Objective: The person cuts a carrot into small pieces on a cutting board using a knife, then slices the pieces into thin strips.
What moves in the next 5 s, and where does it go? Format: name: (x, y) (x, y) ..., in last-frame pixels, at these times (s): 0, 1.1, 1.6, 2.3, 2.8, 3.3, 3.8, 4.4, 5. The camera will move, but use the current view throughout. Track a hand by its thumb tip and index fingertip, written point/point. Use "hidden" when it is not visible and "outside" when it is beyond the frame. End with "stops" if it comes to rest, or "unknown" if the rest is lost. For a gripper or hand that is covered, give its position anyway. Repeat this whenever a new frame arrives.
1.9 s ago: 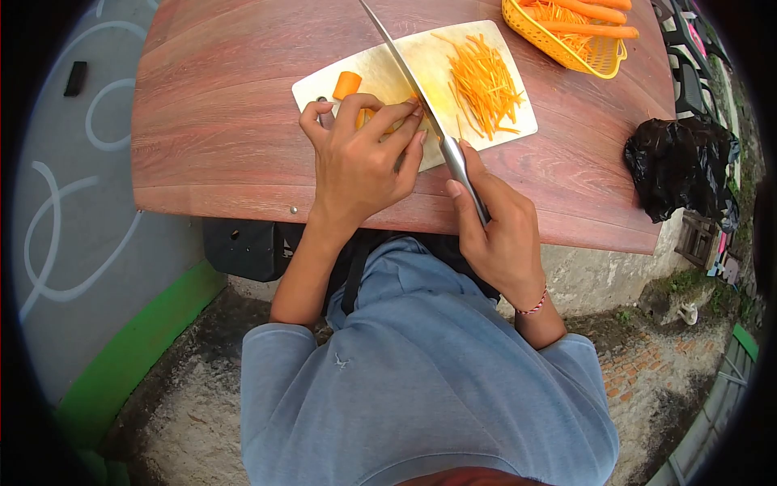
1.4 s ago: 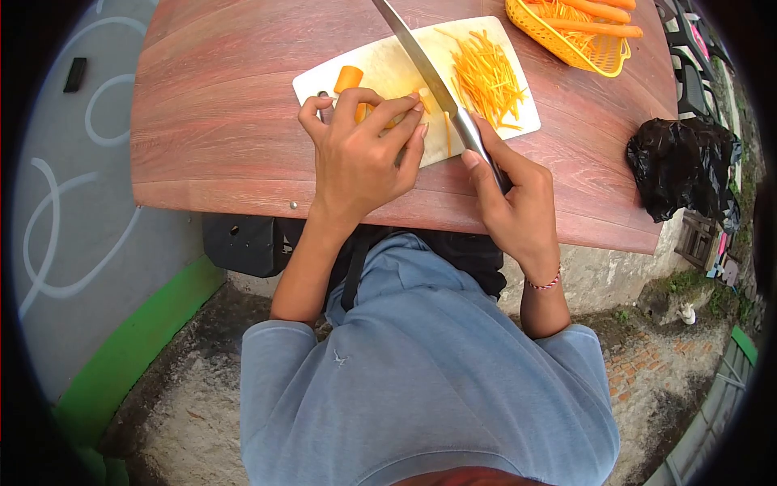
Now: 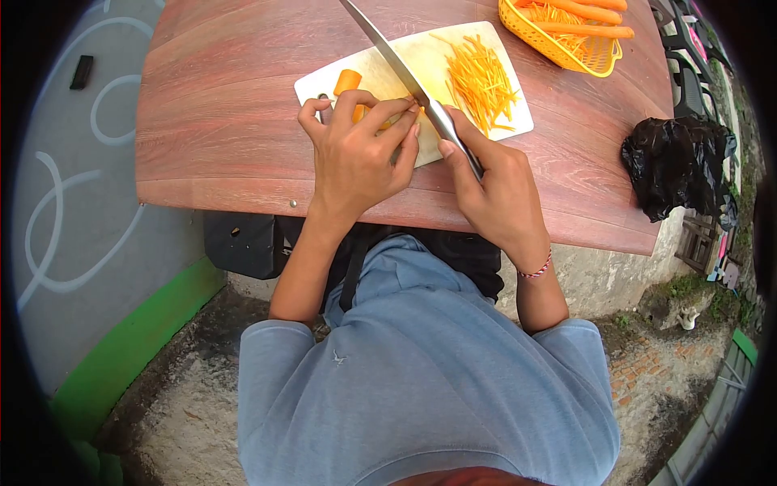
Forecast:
large steel kitchen knife: (413, 85) (465, 86) (473, 88) (484, 115) (460, 105) (466, 99) (499, 91) (535, 89) (444, 104)
left hand: (412, 132)/(411, 115) (442, 175)/(443, 155) (440, 161)/(439, 150) (482, 102)/(489, 87) (489, 138)/(488, 97) (478, 126)/(458, 75) (439, 163)/(434, 147) (464, 97)/(472, 85) (367, 144)/(359, 126)
right hand: (445, 150)/(448, 113) (492, 145)/(487, 112) (496, 154)/(497, 119) (499, 175)/(508, 129) (492, 183)/(496, 138) (489, 179)/(495, 134) (511, 168)/(524, 125) (530, 164)/(555, 123) (473, 183)/(483, 145)

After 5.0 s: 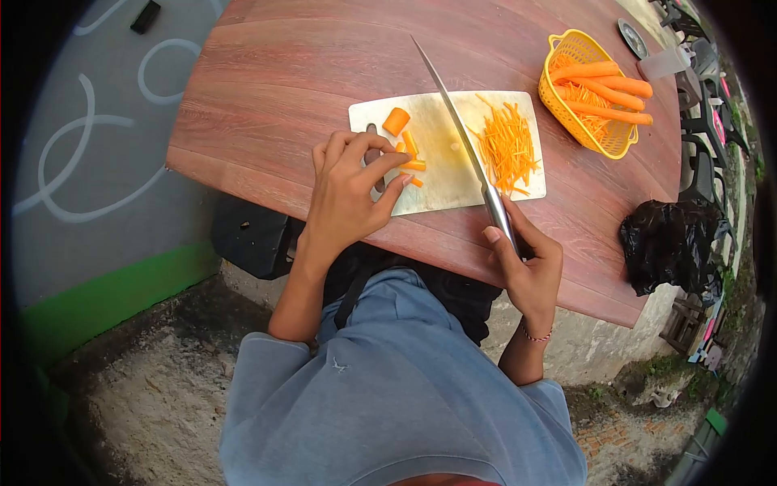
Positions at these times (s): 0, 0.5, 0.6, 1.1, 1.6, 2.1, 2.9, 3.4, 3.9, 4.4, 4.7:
large steel kitchen knife: (475, 160) (471, 161) (471, 157) (466, 157) (461, 164) (454, 143) (463, 159) (461, 163) (456, 140) (465, 149) (458, 156)
small carrot slice: (414, 165) (431, 173) (445, 165) (450, 153) stops
left hand: (403, 180)/(400, 162) (417, 180)/(420, 172) (428, 166)/(438, 158) (442, 176)/(444, 163) stops
right hand: (484, 234)/(499, 203) (483, 230)/(496, 197) (485, 229)/(496, 197) (481, 230)/(491, 202) (473, 235)/(485, 204) (462, 206)/(474, 174) (476, 225)/(487, 195) (474, 234)/(482, 201) (466, 196)/(476, 170) (476, 218)/(483, 194) (470, 222)/(479, 193)

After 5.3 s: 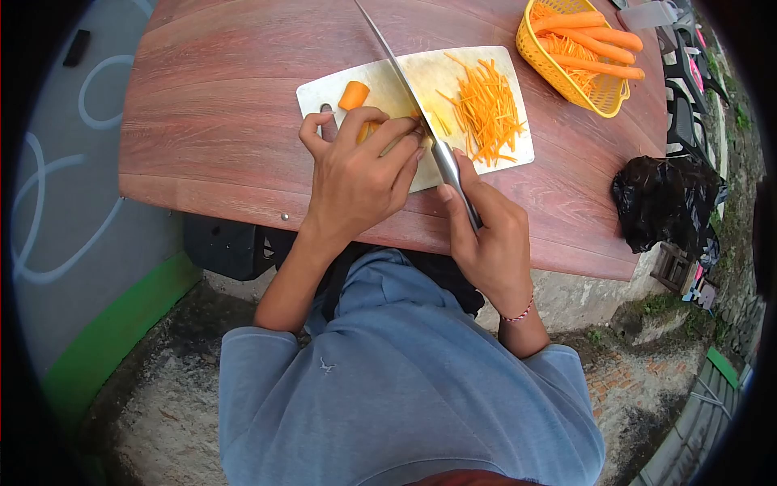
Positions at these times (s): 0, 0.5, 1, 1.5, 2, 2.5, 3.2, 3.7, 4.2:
large steel kitchen knife: (424, 118) (445, 122) (435, 135) (418, 104) (450, 113) (448, 113) (447, 113) (442, 120) (432, 132)
left hand: (413, 155)/(413, 143) (412, 154)/(420, 137) (414, 153)/(416, 137) (412, 157)/(413, 142) (414, 159)/(424, 148) outside (505, 350)/(500, 310) (418, 160)/(415, 140) (414, 159)/(414, 140)
right hand: (442, 194)/(453, 151) (465, 196)/(474, 163) (459, 210)/(465, 175) (438, 177)/(448, 138) (468, 191)/(478, 160) (470, 188)/(479, 159) (469, 189)/(479, 156) (466, 196)/(471, 166) (457, 208)/(462, 180)

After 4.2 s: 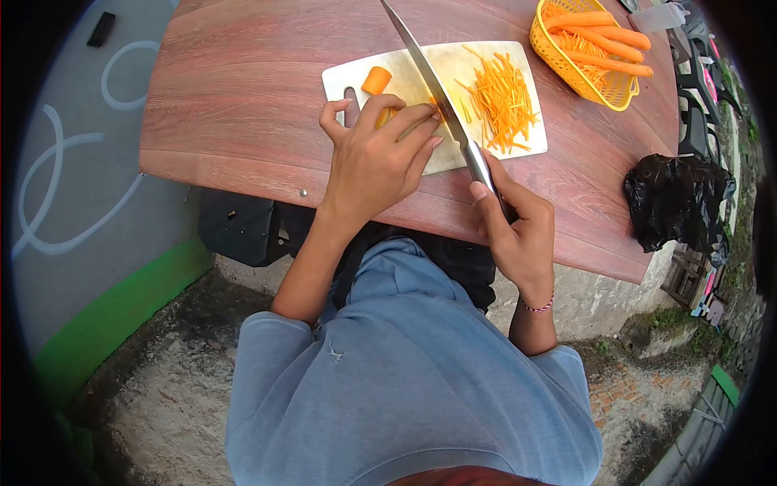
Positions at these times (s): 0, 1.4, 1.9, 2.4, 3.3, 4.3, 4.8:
large steel kitchen knife: (449, 115) (446, 110) (447, 117) (443, 100) (448, 119) (465, 104) (479, 102)
left hand: (432, 141)/(432, 123) (430, 140)/(429, 126) (430, 141)/(430, 124) (432, 141)/(430, 125) (433, 143)/(430, 125) (428, 141)/(437, 119) (390, 158)/(395, 141)
right hand: (472, 188)/(478, 163) (469, 183)/(474, 154) (467, 188)/(475, 158) (463, 162)/(470, 133) (469, 192)/(476, 162) (487, 172)/(492, 143) (496, 167)/(498, 139)

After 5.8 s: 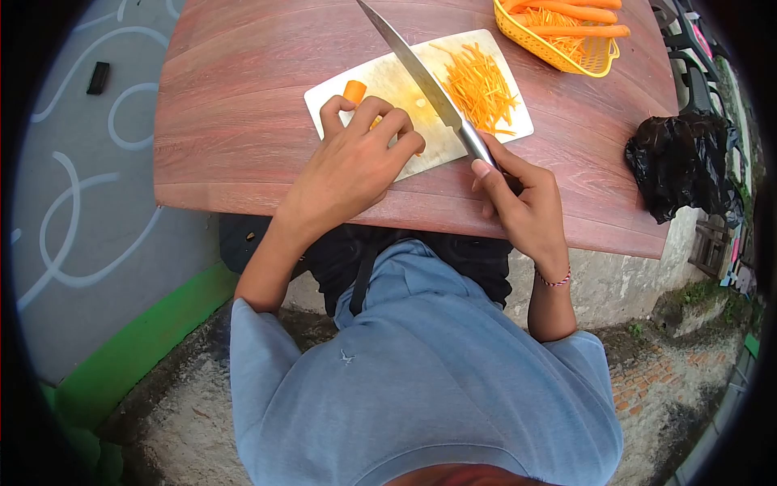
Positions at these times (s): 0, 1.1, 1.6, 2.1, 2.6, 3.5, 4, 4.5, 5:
large steel kitchen knife: (442, 103) (430, 109) (431, 113) (428, 116) (416, 96) (436, 127) (432, 122) (443, 107) (429, 119)
small carrot slice: (419, 151) (422, 116) stops
left hand: (398, 155)/(411, 145) (414, 151)/(420, 130) (421, 159)/(421, 130) (427, 160)/(422, 129) (428, 157)/(420, 130) (432, 170)/(420, 135) (429, 164)/(420, 130) stops
right hand: (474, 168)/(473, 138) (461, 175)/(464, 146) (464, 178)/(467, 146) (460, 183)/(465, 152) (453, 160)/(457, 126) (469, 195)/(472, 168) (463, 184)/(465, 156) (467, 170)/(472, 146) (461, 183)/(464, 156)

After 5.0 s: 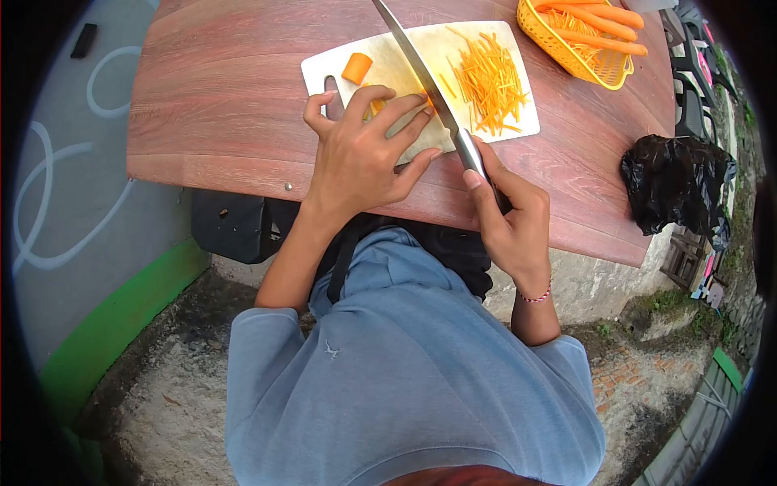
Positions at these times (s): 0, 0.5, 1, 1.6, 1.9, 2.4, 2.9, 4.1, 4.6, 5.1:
large steel kitchen knife: (439, 104) (432, 95) (459, 88) (443, 107) (439, 106) (429, 84) (470, 89) (460, 95) (474, 77) (458, 71)
left hand: (431, 151)/(424, 117) (430, 150)/(423, 117) (429, 152)/(425, 118) (429, 152)/(426, 116) (428, 151)/(425, 115) (429, 150)/(422, 113) (429, 150)/(423, 118) (481, 151)/(478, 92) (483, 130)/(475, 76) (353, 128)/(338, 109)
right hand: (466, 176)/(470, 148) (449, 162)/(458, 129) (476, 157)/(482, 131) (462, 178)/(467, 151) (454, 182)/(462, 152) (446, 152)/(456, 122) (483, 158)/(490, 130) (493, 189)/(501, 146) (507, 163)/(515, 122) (494, 164)/(501, 122)

